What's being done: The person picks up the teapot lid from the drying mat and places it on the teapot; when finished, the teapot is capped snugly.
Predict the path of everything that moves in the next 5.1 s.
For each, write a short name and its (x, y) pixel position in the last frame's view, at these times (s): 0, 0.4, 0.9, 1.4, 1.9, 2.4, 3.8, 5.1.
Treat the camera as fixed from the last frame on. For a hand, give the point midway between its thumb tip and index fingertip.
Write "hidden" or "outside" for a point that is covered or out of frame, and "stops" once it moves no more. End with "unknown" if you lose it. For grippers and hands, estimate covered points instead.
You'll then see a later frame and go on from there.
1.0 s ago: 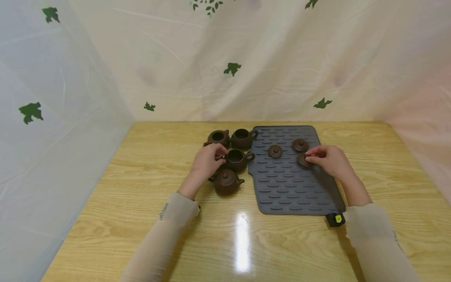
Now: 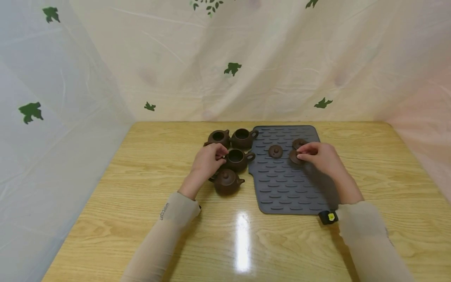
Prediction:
brown clay teapot lid: (297, 157) (290, 155) (281, 152) (269, 149) (258, 148) (246, 149) (235, 155) (235, 155)
right hand: (298, 153) (292, 151) (281, 148) (270, 146) (258, 145) (247, 146) (235, 151) (238, 152)

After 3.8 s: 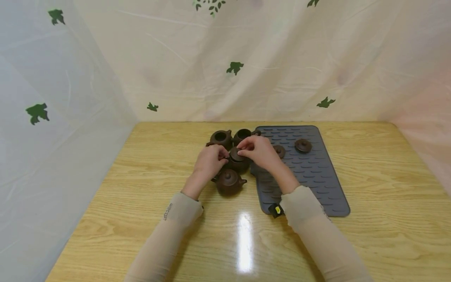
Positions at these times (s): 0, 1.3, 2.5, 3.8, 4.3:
left hand: (229, 158) (229, 158) (225, 147) (219, 137) (219, 137)
right hand: (238, 150) (241, 151) (268, 148) (280, 147) (280, 147)

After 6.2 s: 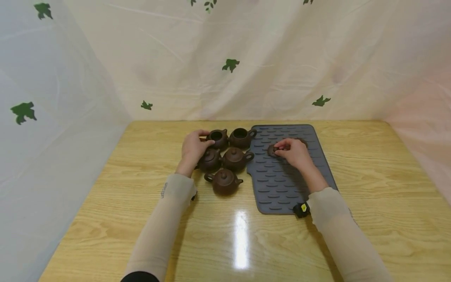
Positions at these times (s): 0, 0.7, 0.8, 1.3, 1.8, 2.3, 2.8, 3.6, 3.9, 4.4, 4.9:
brown clay teapot lid: (274, 150) (274, 151) (274, 150) (272, 150) (270, 149) (265, 146) (257, 144) (246, 139) (241, 137) (232, 135) (222, 134)
right hand: (276, 149) (276, 149) (276, 149) (275, 149) (272, 147) (266, 144) (260, 142) (247, 137) (242, 135) (233, 133) (222, 131)

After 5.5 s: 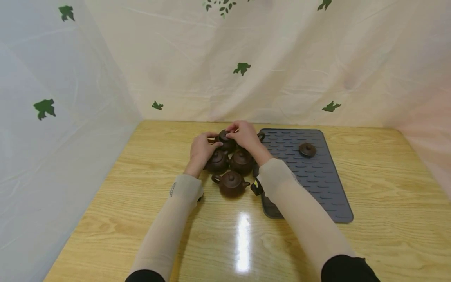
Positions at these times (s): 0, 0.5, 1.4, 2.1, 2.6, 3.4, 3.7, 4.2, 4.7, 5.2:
right hand: (227, 133) (226, 134) (228, 133) (237, 131) (247, 131) (267, 133) (276, 135) (289, 137) (300, 138) (306, 141)

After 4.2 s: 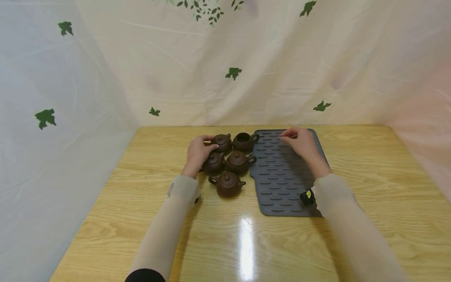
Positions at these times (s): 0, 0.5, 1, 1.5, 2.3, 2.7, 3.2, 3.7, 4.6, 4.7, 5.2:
brown clay teapot lid: (301, 148) (301, 148) (301, 148) (301, 148) (300, 149) (301, 148) (301, 149) (300, 146) (278, 135) (275, 134) (260, 133)
left hand: (217, 141) (217, 141) (217, 141) (217, 141) (218, 139) (227, 133) (236, 137) stops
right hand: (282, 137) (292, 137) (299, 139) (302, 142) (303, 145) (303, 145) (303, 146) (302, 144) (280, 132) (277, 131) (263, 130)

